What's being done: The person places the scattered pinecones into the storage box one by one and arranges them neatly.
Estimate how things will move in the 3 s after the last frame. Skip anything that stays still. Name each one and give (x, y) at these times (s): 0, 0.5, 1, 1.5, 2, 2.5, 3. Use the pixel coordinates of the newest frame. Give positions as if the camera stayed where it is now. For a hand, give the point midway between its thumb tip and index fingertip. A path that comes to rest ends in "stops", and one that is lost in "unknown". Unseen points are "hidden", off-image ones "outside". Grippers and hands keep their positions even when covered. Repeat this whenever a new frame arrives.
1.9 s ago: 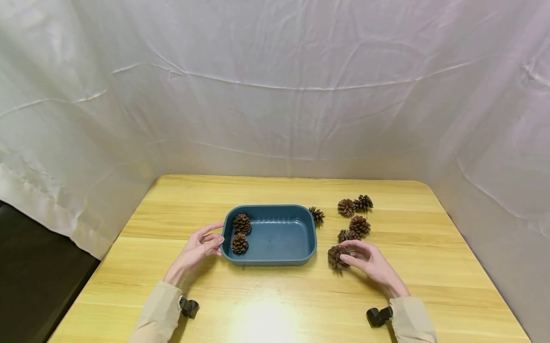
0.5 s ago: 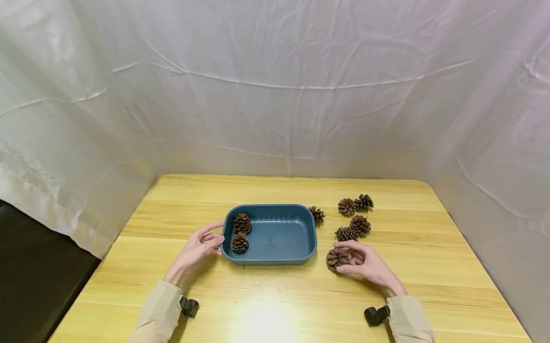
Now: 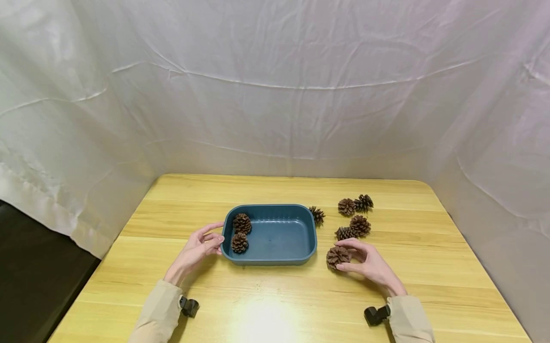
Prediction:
wide brown pinecone: (338, 258) (336, 252) (332, 243) (327, 230) (322, 220) (313, 215) (300, 208)
right hand: (338, 254) (338, 248) (334, 239) (329, 227) (322, 217) (313, 212) (301, 206)

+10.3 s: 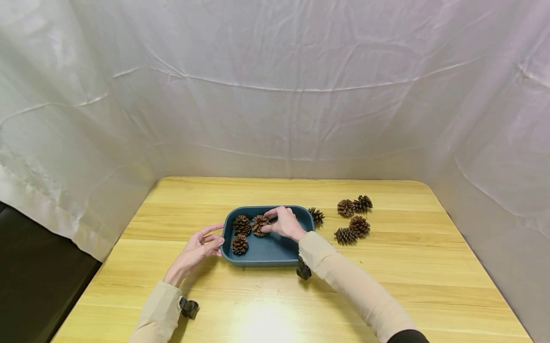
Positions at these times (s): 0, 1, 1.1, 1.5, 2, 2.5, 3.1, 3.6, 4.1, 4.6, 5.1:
right hand: (263, 222) (265, 220) (266, 220) (268, 216) (277, 211) (293, 209) (322, 208) (352, 213) (362, 224) (354, 233) (351, 239)

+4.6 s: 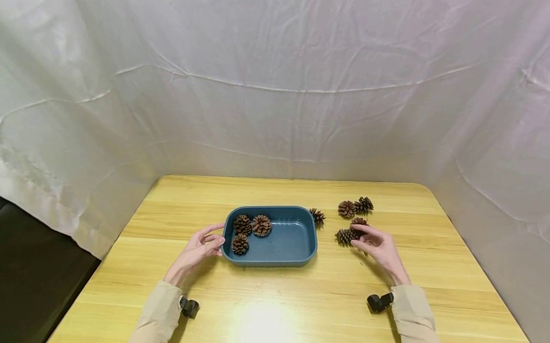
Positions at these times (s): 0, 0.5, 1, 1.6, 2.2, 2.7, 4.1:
oval dark brown pinecone: (347, 237) (345, 241) (343, 241) (344, 242) (346, 240) (347, 239) (341, 225)
right hand: (355, 234) (352, 240) (349, 243) (350, 242) (352, 237) (354, 235) (345, 219)

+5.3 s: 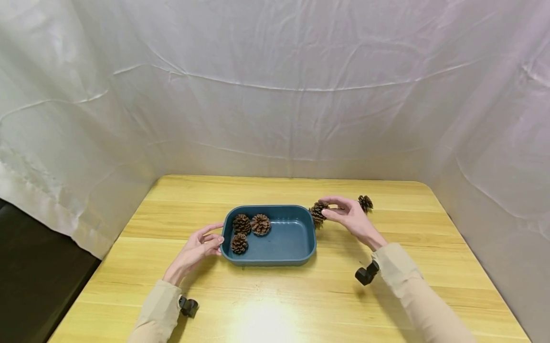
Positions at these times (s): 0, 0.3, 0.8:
oval dark brown pinecone: (320, 211) (313, 208) (298, 207)
right hand: (323, 206) (315, 203) (301, 203)

